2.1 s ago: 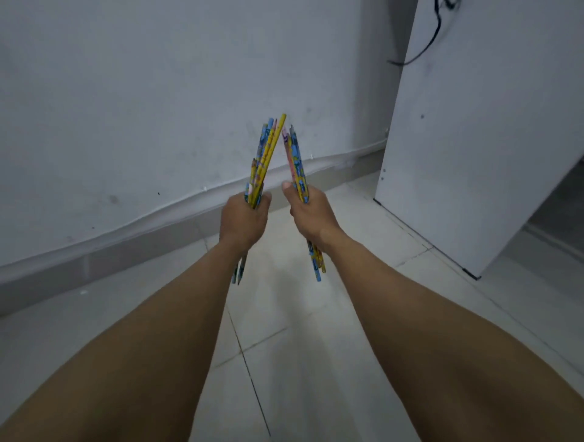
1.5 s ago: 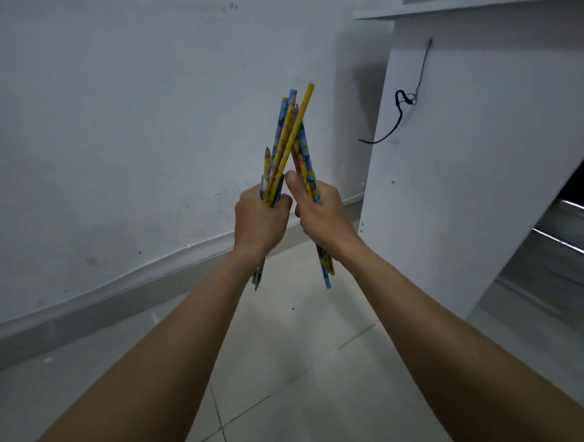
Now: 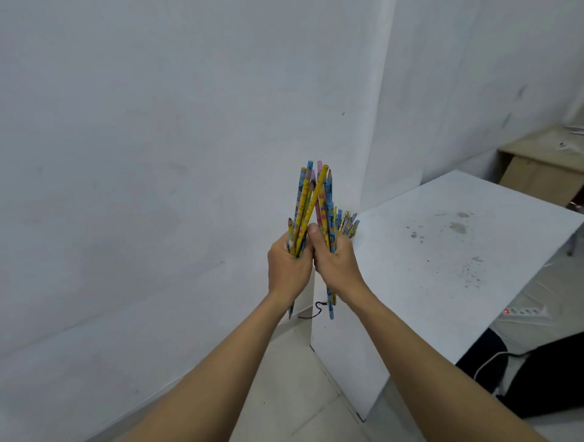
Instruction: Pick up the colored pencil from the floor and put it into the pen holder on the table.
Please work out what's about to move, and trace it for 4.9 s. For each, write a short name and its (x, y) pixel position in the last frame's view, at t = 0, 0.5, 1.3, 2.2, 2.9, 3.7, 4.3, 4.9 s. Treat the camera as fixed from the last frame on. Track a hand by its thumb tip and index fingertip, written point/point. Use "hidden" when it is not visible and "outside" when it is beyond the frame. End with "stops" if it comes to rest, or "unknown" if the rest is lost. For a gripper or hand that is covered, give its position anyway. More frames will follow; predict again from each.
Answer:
bunch of colored pencils: (300, 232) (303, 180) (328, 166) (334, 204) (331, 215) (332, 220) hidden hidden
bunch of colored pencils: (328, 232) (326, 179) (355, 169) (350, 205) (339, 217) (341, 224) hidden hidden
left hand: (312, 231)/(315, 243) (313, 176)/(315, 185) (337, 165)/(333, 176) (343, 201)/(340, 203) (336, 187)/(339, 192) (338, 195)/(340, 202) (330, 192)/(331, 196) (320, 239)/(321, 243)
right hand: (312, 222)/(302, 241) (314, 168)/(308, 183) (349, 162)/(343, 176) (346, 199)/(342, 205) (347, 197)/(347, 193) (343, 200)/(340, 200) (340, 200)/(340, 199) (330, 245)/(331, 246)

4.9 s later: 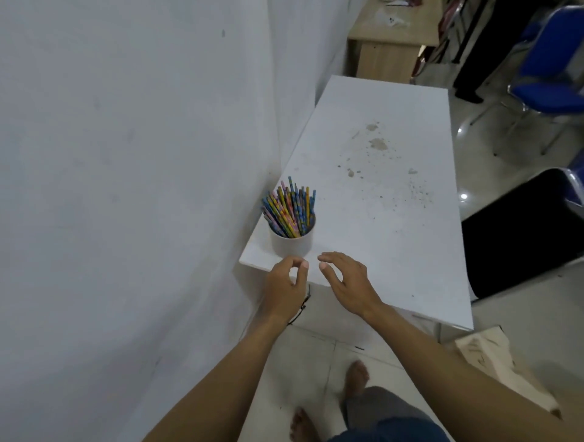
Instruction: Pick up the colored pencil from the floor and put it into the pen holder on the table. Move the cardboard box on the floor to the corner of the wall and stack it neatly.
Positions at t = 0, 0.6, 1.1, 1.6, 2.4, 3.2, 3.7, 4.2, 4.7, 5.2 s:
left hand: (305, 262)/(308, 265) (457, 361)/(447, 347) outside outside outside outside outside outside outside outside
right hand: (323, 263)/(318, 259) (470, 378)/(467, 344) outside outside outside outside outside outside outside outside

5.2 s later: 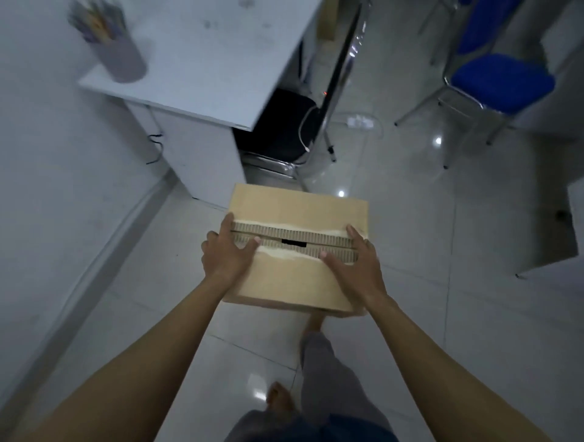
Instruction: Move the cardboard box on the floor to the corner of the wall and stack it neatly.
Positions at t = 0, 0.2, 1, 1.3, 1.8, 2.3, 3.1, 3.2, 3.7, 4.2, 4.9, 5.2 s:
brown cardboard box with corrugated seam: (296, 246) (273, 250) (121, 280) (68, 324) outside (13, 426) (45, 430) (36, 437) outside outside stops
left hand: (258, 235)/(229, 213) (222, 240)/(192, 226) (37, 309)/(12, 321) outside outside outside outside outside outside outside outside outside
right hand: (324, 251)/(349, 225) (293, 248)/(320, 219) (100, 252)/(108, 222) (32, 302)/(38, 269) outside outside (38, 423)/(21, 407) (30, 428)/(11, 414) (23, 434)/(10, 421) outside outside outside

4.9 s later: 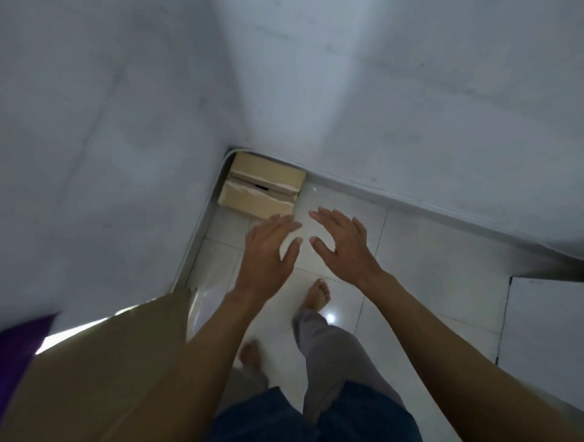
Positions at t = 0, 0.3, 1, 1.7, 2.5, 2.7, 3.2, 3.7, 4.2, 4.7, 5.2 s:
left hand: (298, 242)/(298, 226) (284, 318)/(288, 290) outside outside outside outside outside outside outside outside outside
right hand: (313, 235)/(313, 210) (302, 307)/(305, 268) outside outside outside outside outside outside outside outside outside

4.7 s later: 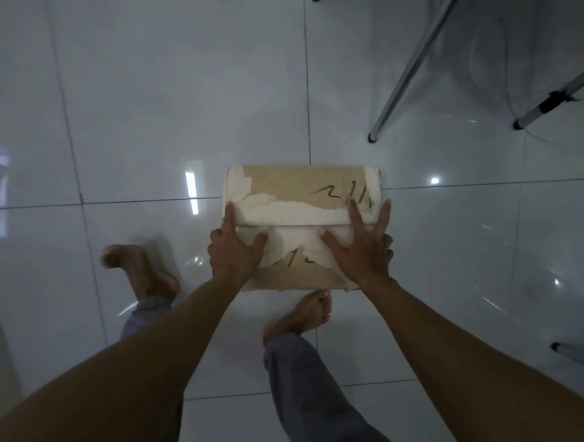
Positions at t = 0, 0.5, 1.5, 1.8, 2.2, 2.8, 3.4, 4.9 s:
cardboard box with torn white patches and writing: (301, 227) (242, 205) hidden hidden hidden hidden hidden outside
left hand: (267, 228)/(226, 203) (109, 148)/(56, 118) unknown
right hand: (319, 230)/(353, 198) (262, 242)/(354, 167) unknown

